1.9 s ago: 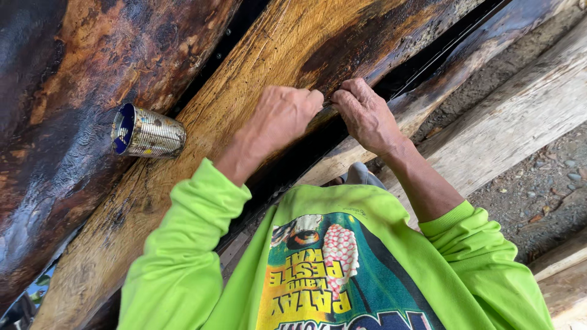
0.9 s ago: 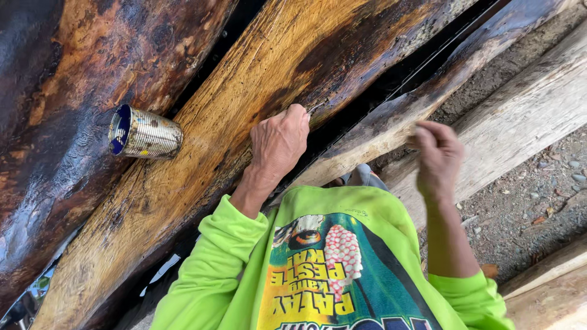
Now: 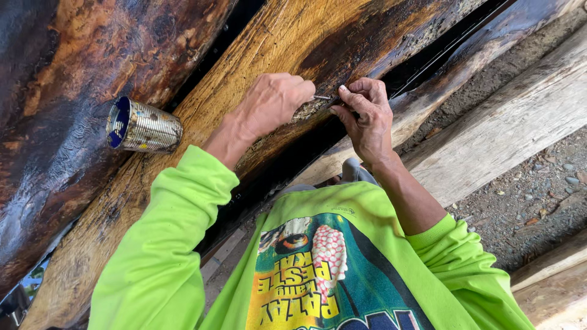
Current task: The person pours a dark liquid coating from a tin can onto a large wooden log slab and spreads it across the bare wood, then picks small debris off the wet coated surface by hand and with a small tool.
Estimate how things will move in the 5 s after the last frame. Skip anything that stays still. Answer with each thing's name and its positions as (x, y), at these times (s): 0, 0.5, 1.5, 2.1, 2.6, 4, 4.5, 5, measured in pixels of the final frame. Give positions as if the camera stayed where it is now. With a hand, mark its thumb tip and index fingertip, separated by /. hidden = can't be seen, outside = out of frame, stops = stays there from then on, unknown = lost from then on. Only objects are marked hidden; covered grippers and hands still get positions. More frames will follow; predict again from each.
small thin metal pick: (322, 97) (324, 103) (330, 102) (334, 102) (332, 106) (332, 95) (327, 101) (328, 86)
left hand: (306, 94)/(303, 97) (308, 108)/(304, 113) (316, 116)/(314, 108) (320, 114)/(315, 111) (327, 110)/(316, 114) (310, 95)/(309, 98) (315, 101)/(306, 112) (323, 84)/(311, 82)
right hand: (328, 104)/(335, 82) (329, 104)/(336, 81) (331, 106)/(341, 86) (333, 104)/(341, 87) (337, 105)/(339, 86) (341, 103)/(343, 86) (340, 101)/(336, 87) (343, 81)/(338, 78)

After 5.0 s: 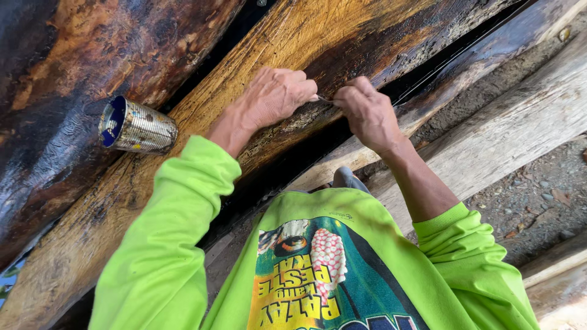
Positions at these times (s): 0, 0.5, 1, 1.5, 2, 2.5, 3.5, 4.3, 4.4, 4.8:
small thin metal pick: (324, 100) (317, 109) (318, 110) (319, 106) (329, 103) (316, 106) (319, 108) (302, 108) (298, 104) (314, 93)
left hand: (320, 97)/(308, 95) (304, 114)/(305, 107) (301, 118)/(307, 108) (312, 99)/(307, 98) (326, 101)/(319, 94) (303, 107)/(298, 105) (311, 107)/(309, 104) (294, 103)/(294, 99) (288, 104)/(288, 100) (301, 94)/(296, 97)
right hand: (339, 96)/(334, 93) (468, 171)/(469, 165) (364, 134)/(366, 122) (323, 118)/(327, 94) (326, 115)/(327, 100) (332, 109)/(339, 104) (329, 123)/(331, 108) (321, 122)/(322, 112) (323, 124)/(320, 117) (341, 134)/(342, 130)

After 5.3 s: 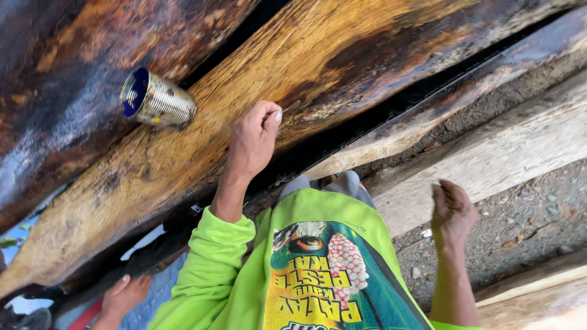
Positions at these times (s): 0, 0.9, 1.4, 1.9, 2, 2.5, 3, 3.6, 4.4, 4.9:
small thin metal pick: (326, 99) (306, 125) (308, 121) (310, 118) (310, 118) (309, 116) (307, 120) (306, 107) (305, 110) (302, 113)
left hand: (277, 113)/(275, 110) (296, 129)/(296, 126) (300, 121)/(296, 121) (304, 114)/(300, 110) (305, 114)/(303, 109) (315, 114)/(307, 107) (307, 113)/(302, 109) (309, 95)/(304, 94) (314, 92)/(312, 96) (306, 94)/(305, 98)
right hand: (435, 179)/(435, 173) (330, 129)/(328, 114) (317, 133)/(320, 118) (315, 130)/(321, 117) (315, 130)/(321, 117) (308, 130)/(314, 115) (307, 124)/(313, 114) (310, 125)/(310, 110) (307, 125)/(308, 116) (308, 126)/(308, 118)

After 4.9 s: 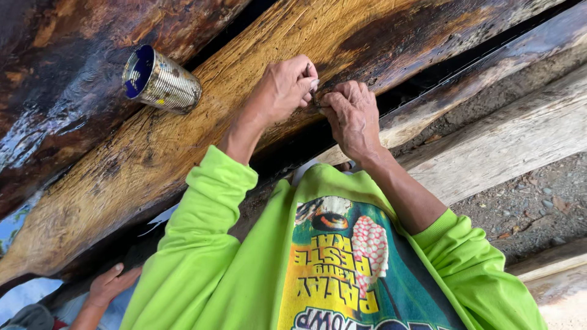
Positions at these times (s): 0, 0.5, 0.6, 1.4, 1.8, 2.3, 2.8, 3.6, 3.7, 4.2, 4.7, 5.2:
small thin metal pick: (314, 94) (314, 99) (315, 100) (309, 97) (319, 94) (319, 100) (324, 91) (324, 97) (325, 100) (323, 102) (324, 90) (337, 84)
left hand: (319, 74)/(318, 79) (311, 87)/(310, 87) (314, 92)/(311, 89) (302, 91)/(304, 90) (316, 87)/(312, 85) (317, 93)/(313, 90) (324, 86)/(314, 85) (322, 87)/(307, 92) (323, 88)/(309, 91) (317, 95)/(308, 100) (321, 84)/(312, 88) (326, 85)/(322, 85)
right hand: (320, 108)/(321, 99) (319, 108)/(318, 102) (319, 107)/(317, 101) (561, 205)/(533, 201) (366, 125)/(366, 114) (327, 107)/(327, 96) (324, 109)/(329, 97) (329, 107)/(332, 102) (333, 109)/(338, 103) (332, 107)/(337, 102) (348, 94)/(358, 94) (470, 185)/(471, 184)

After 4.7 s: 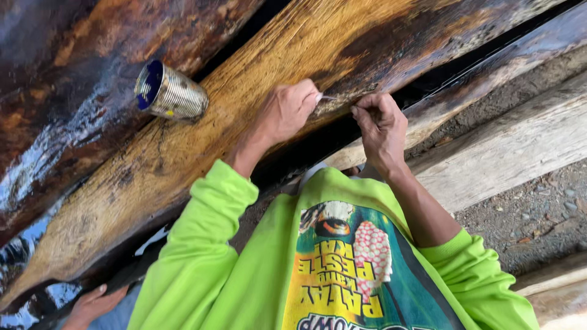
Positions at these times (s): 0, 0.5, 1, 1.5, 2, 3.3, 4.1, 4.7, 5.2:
small thin metal pick: (327, 97) (340, 92) (267, 80) (280, 122) (290, 117) (292, 135) stops
left hand: (324, 92)/(315, 96) (328, 92)/(325, 93) (258, 86)/(257, 90) (269, 128)/(268, 126) (280, 124)/(280, 119) (286, 141)/(283, 135) (289, 151)/(289, 140) (287, 138)/(290, 138) (284, 141)/(280, 143)
right hand: (351, 101)/(360, 101) (481, 188)/(482, 187) (461, 224)/(463, 224) (449, 222)/(453, 223) (459, 240)/(464, 240) (348, 135)/(365, 69) (345, 137)/(359, 69) (348, 140)/(357, 70) (345, 137)/(355, 66)

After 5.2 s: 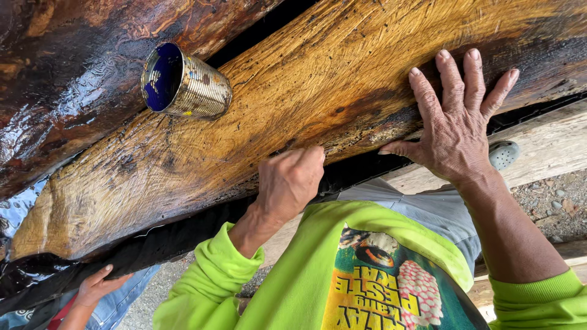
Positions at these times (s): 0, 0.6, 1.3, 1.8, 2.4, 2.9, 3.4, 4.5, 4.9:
left hand: (321, 156)/(316, 158) (317, 156)/(315, 154) (319, 149)/(313, 145) (317, 150)/(309, 148) (319, 157)/(312, 161) (317, 149)/(307, 146) (317, 150)/(306, 143) (326, 148)/(316, 136) (329, 142)/(320, 132)
right hand: (386, 152)/(415, 73) (382, 152)/(410, 75) (381, 152)/(411, 75) (379, 153)/(405, 77) (376, 154)/(405, 75) (372, 159)/(402, 77) (373, 158)/(401, 77) (375, 155)/(404, 75) (337, 162)/(339, 133)

